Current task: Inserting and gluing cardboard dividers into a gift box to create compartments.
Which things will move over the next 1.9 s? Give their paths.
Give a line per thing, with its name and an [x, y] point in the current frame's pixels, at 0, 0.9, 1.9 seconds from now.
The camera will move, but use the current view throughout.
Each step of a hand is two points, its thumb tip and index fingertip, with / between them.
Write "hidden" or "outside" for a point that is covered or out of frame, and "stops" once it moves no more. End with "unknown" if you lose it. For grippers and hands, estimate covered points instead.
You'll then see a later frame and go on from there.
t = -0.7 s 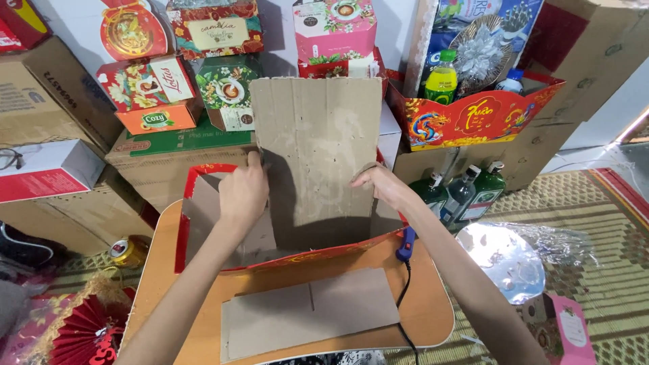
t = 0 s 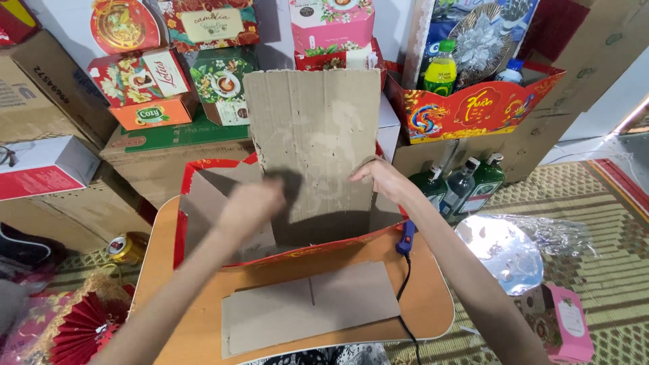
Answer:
left hand: [273, 197]/[272, 193] [299, 181]/[301, 170] [303, 173]/[302, 165]

